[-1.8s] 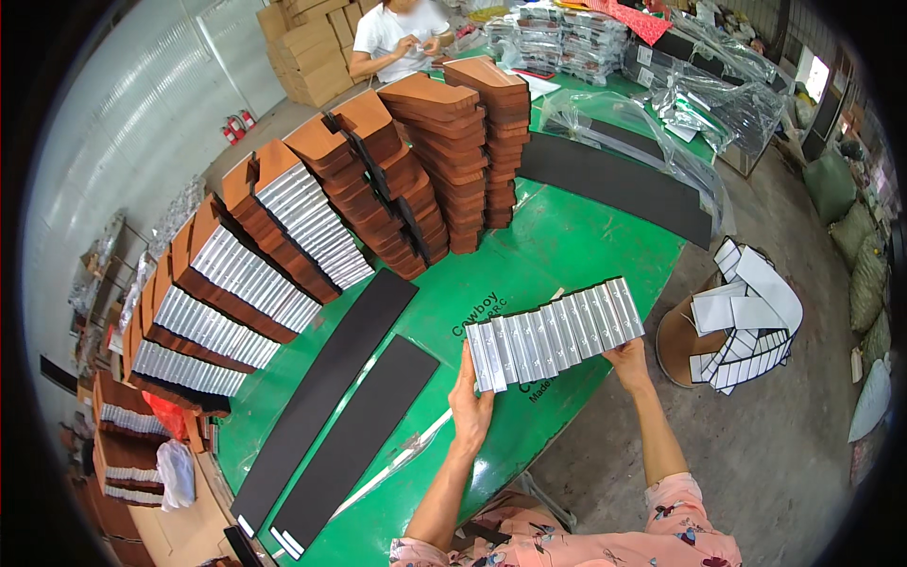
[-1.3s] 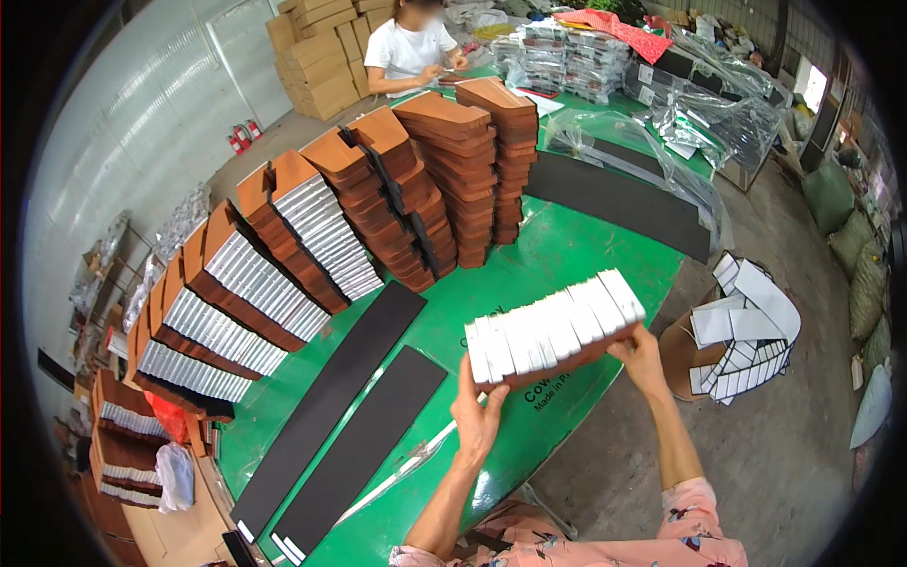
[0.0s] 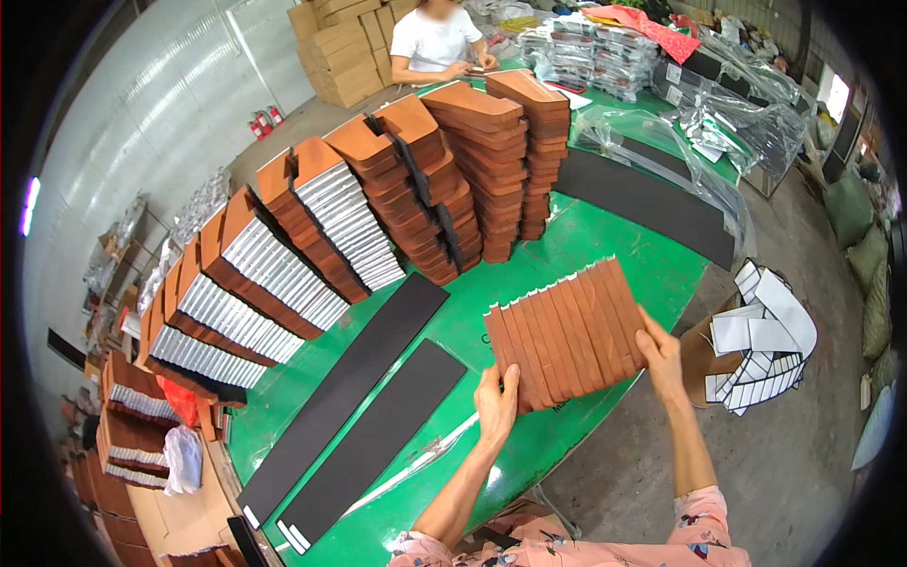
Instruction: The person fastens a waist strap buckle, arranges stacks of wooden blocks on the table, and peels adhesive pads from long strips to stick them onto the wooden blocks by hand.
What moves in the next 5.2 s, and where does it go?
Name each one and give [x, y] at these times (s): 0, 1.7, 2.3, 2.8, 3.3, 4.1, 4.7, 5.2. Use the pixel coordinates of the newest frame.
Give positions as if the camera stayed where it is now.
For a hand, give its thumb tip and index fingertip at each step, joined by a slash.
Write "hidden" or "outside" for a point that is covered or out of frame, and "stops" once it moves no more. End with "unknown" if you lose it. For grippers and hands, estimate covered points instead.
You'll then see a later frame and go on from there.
stack of wooden blocks: [564, 337] [476, 285] stops
tapered wooden block: hidden outside outside outside outside [338, 547] [355, 551] [329, 558]
left hand: [510, 366]/[502, 364] [472, 457]/[472, 448] [446, 531]/[445, 519] [428, 545]/[425, 534] outside [341, 558]/[325, 553] [364, 556]/[348, 552] [367, 553]/[350, 546]
right hand: [637, 331]/[636, 307] [588, 300]/[598, 274] [554, 315]/[566, 295] [538, 307]/[557, 292] [588, 334]/[590, 318] [376, 531]/[357, 531] [320, 529]/[312, 523] [300, 511]/[297, 509]

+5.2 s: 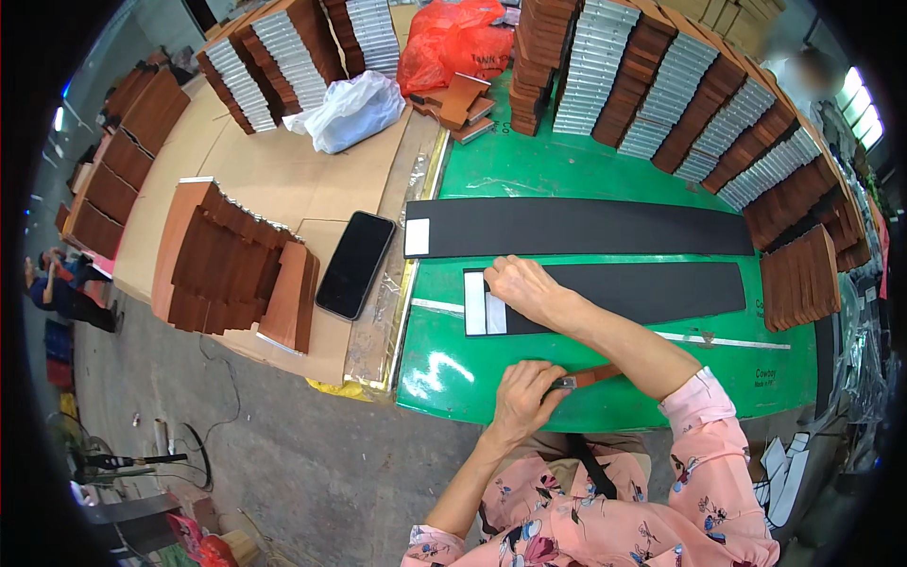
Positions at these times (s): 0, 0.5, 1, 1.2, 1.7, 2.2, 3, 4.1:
black adhesive pad: [493, 281] [500, 275] [608, 367] [592, 384] [571, 383] stops
left hand: [559, 392]/[559, 372] [562, 392]/[559, 375] [565, 391]/[563, 368] [565, 391]/[563, 371] [566, 390]/[566, 371] [566, 391]/[565, 372] [527, 367]/[514, 342] [461, 271]/[436, 244]
right hand: [500, 286]/[500, 281] [513, 266]/[510, 270] [611, 373]/[603, 359] [596, 389]/[597, 371] [589, 392]/[586, 376] [587, 392]/[584, 376] [548, 307]/[541, 293] [436, 206]/[439, 207]

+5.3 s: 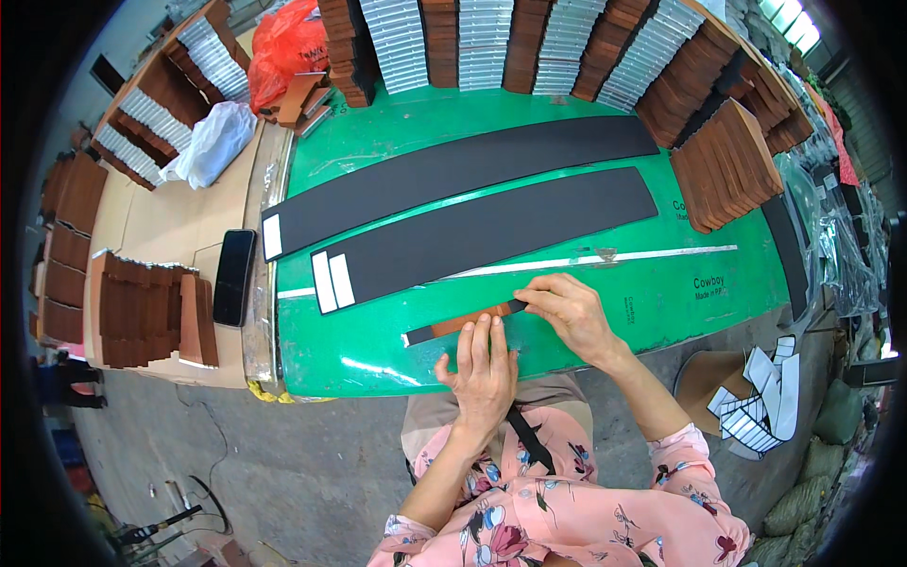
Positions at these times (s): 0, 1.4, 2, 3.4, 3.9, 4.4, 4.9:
black adhesive pad: [516, 305] [502, 300] [515, 299] [515, 297] [515, 298] [526, 301] [536, 304]
right hand: [533, 311]/[524, 293] [528, 311]/[515, 294] [539, 304]/[534, 277] [530, 310]/[526, 291] [529, 307]/[525, 290] [534, 322]/[517, 304] [529, 328]/[515, 292]

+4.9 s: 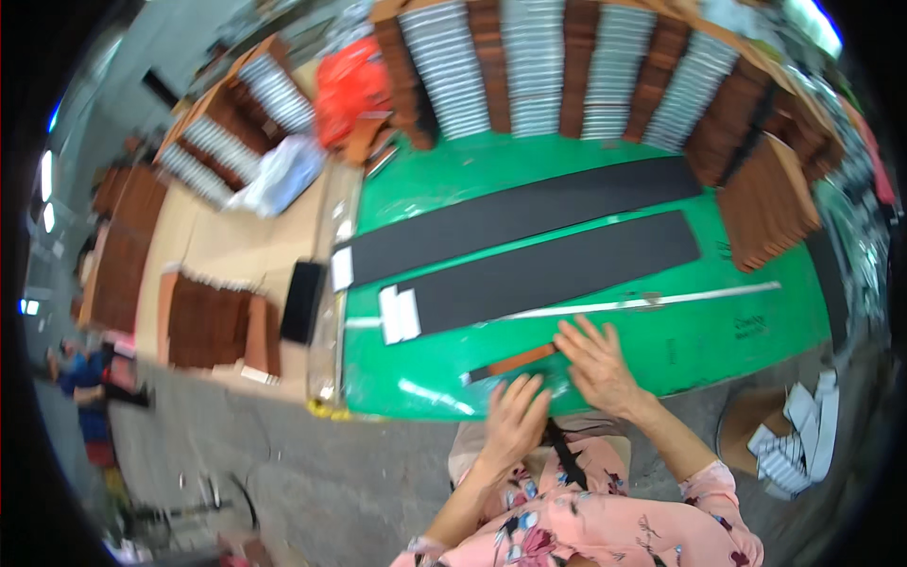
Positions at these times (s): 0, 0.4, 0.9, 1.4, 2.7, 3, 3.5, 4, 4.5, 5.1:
tapered wooden block: [513, 363] [581, 375] [812, 177] [793, 165] [765, 178] stops
tapered wooden block: [261, 337] [261, 337] [261, 337] [261, 337] [261, 337] [256, 327] [448, 373] [495, 360] [495, 368] [490, 363]
black adhesive pad: hidden hidden hidden hidden hidden hidden hidden [388, 294] [395, 295] [462, 326]
left hand: [537, 411]/[538, 393] [470, 380]/[457, 357] [550, 360]/[552, 341] [508, 375]/[513, 364] [286, 376]/[269, 365] [267, 353]/[242, 337] [450, 391]/[456, 380] [474, 382]/[456, 368] [482, 386]/[463, 371] [473, 382]/[455, 364]
right hand: [572, 368]/[560, 335] [556, 370]/[553, 340] [823, 232]/[820, 217] [809, 191]/[808, 185] [618, 323]/[608, 319] [581, 337]/[572, 331] [494, 369]/[479, 347] [446, 315]/[437, 300] [417, 294]/[412, 291] [477, 326]/[466, 317]

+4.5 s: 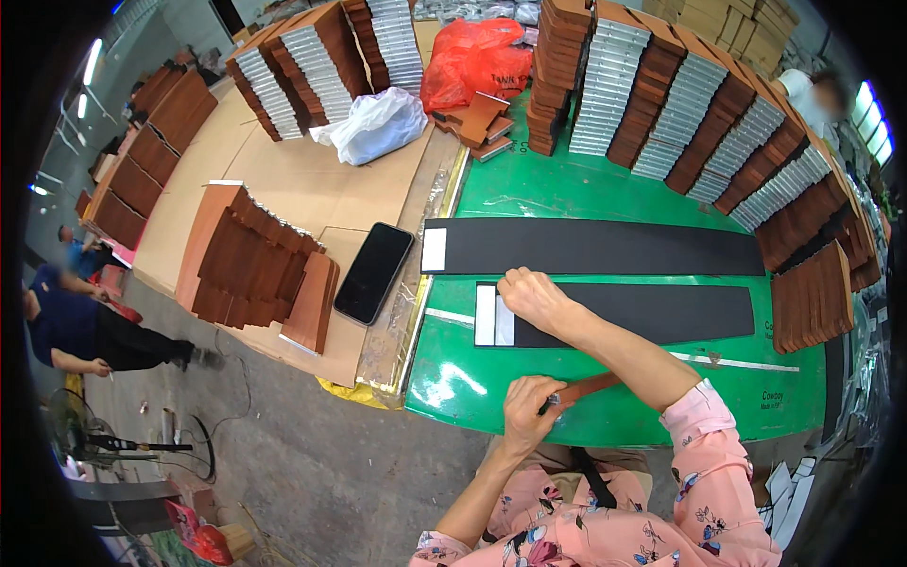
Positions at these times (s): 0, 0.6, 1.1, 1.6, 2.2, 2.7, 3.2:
black adhesive pad: [503, 291] [606, 345] [575, 396] [562, 394] [563, 394] [567, 392] hidden
right hand: [517, 295]/[514, 291] [604, 347]/[589, 335] [579, 397]/[576, 384] [577, 398]/[574, 382] [576, 398]/[572, 385] [596, 403]/[579, 388] [511, 284]/[501, 278]

